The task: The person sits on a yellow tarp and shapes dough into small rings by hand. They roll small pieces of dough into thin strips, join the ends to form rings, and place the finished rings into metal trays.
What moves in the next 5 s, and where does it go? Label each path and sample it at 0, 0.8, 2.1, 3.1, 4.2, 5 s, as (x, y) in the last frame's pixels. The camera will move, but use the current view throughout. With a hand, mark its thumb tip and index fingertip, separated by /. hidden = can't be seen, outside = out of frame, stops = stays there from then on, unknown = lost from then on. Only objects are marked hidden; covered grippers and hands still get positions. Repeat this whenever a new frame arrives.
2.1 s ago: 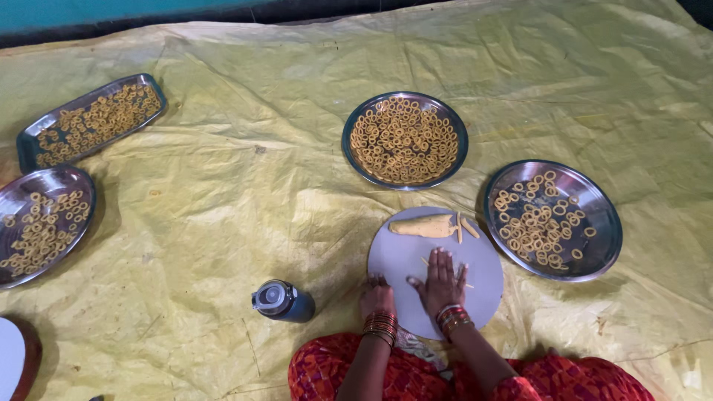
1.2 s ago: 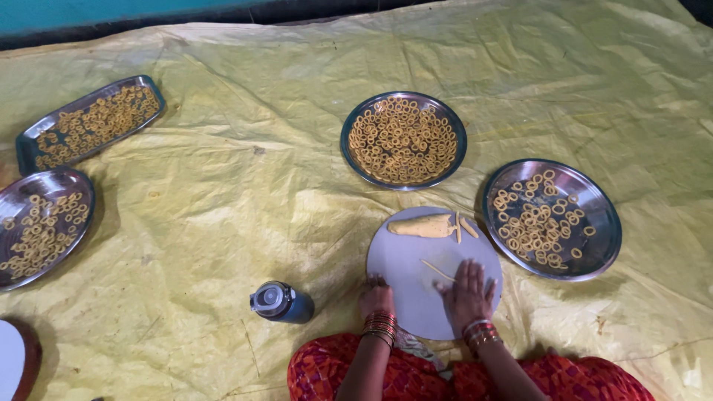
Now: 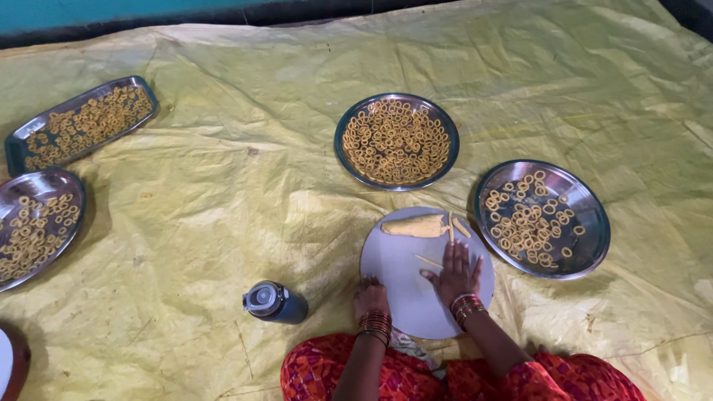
long thin dough strip: (437, 265) (440, 277) (433, 292) (449, 257) (452, 299) (453, 293)
right hand: (424, 270)/(450, 242) (430, 293)/(457, 263) (433, 337)/(455, 301) (436, 268)/(468, 246) (403, 310)/(411, 274) (400, 292)/(415, 261)

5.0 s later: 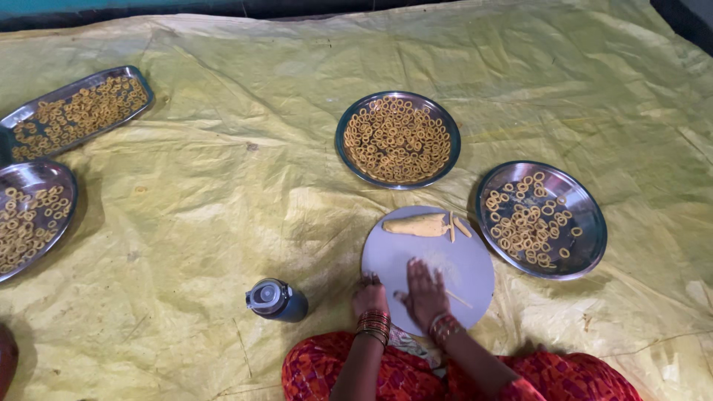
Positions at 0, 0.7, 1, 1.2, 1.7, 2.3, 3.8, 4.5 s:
long thin dough strip: (449, 294) (439, 291) (444, 280) (443, 280) (434, 274) (434, 271) (439, 295) (433, 295)
right hand: (396, 292)/(411, 261) (397, 304)/(419, 273) (410, 274)/(431, 250) (406, 277)/(429, 254) (420, 281)/(445, 256) (415, 274)/(443, 251) (391, 301)/(401, 269) (397, 321)/(411, 287)

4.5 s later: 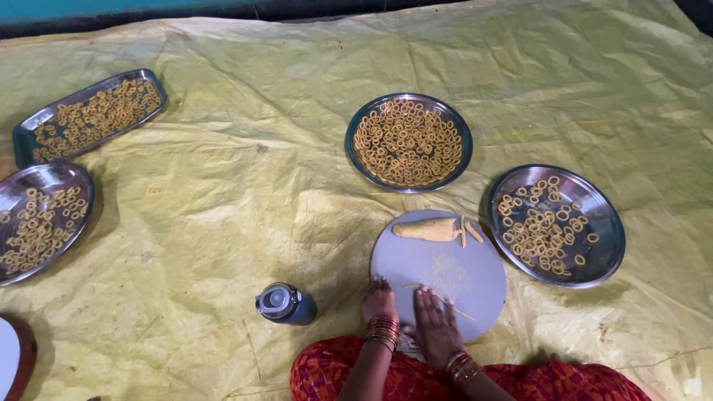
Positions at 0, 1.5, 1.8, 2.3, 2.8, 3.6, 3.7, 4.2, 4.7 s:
long thin dough strip: (442, 301) (447, 285) (434, 295) (442, 292) (458, 279) (455, 276) (455, 278) (455, 280) (441, 310)
left hand: (383, 287)/(380, 278) (379, 288)/(374, 288) (377, 291)/(374, 284) (378, 289)/(374, 284) (376, 296)/(375, 293) (418, 255)/(417, 255) (416, 255)/(415, 255) (414, 266)/(417, 269) (414, 325)/(413, 318)
right hand: (405, 326)/(420, 292) (439, 306)/(466, 275) (426, 335)/(448, 300) (434, 324)/(460, 292) (473, 285)/(499, 262) (472, 311)/(497, 282) (470, 311)/(499, 282) (467, 310)/(497, 283) (471, 309)/(491, 284)

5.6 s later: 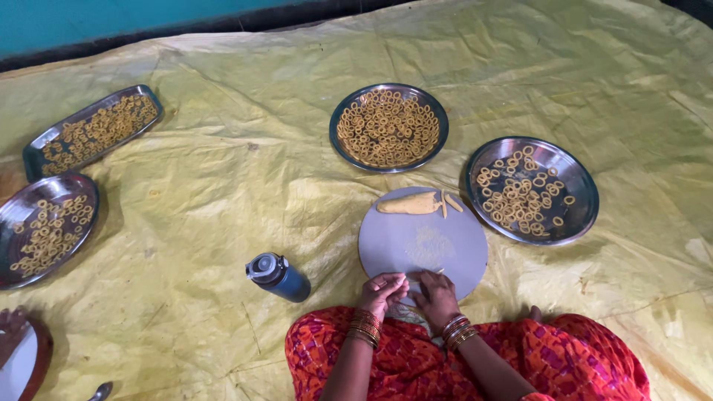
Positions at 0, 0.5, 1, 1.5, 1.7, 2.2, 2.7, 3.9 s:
left hand: (398, 280)/(401, 276) (396, 280)/(397, 274) (400, 283)/(401, 275) (404, 291)/(408, 284) (408, 292)/(409, 281) (404, 285)/(407, 278) (404, 285)/(407, 276) (397, 288)/(405, 281)
right hand: (414, 295)/(413, 278) (412, 290)/(409, 284) (412, 290)/(408, 285) (418, 286)/(415, 285) (418, 286)/(416, 287) (433, 273)/(425, 259) (442, 274)/(430, 258) (428, 295)/(422, 284)

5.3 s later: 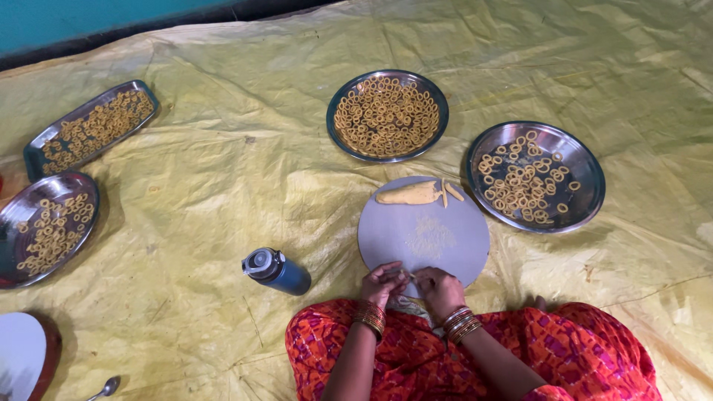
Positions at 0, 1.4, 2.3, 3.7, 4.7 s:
long thin dough strip: (410, 275) (413, 270) (425, 264) (416, 272) (409, 279)
right hand: (420, 278)/(416, 274) (430, 272)/(421, 261) (489, 238)/(485, 226) (428, 269)/(427, 262) (415, 281)/(413, 282)

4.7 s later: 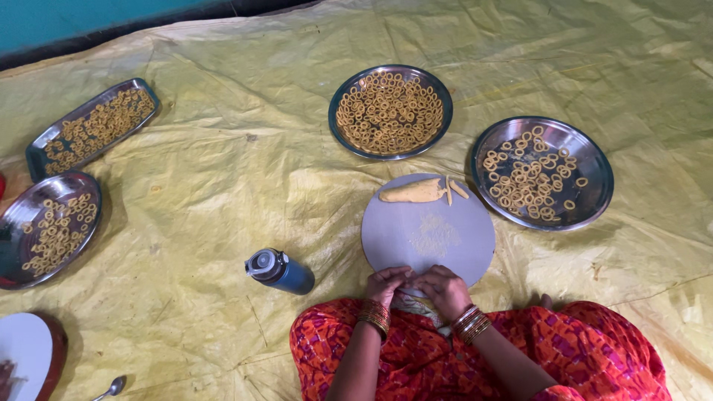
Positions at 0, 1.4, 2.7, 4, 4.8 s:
short dough piece: (449, 195) (449, 195) (449, 195) (435, 247) hidden
left hand: (406, 274)/(407, 269) (411, 276)/(412, 272) (414, 291)/(392, 259) (398, 294)/(391, 238) (400, 237)/(373, 217)
right hand: (418, 282)/(416, 282) (423, 282)/(418, 278) (516, 235)/(515, 219) (434, 252)/(453, 224) (423, 217)/(457, 194)

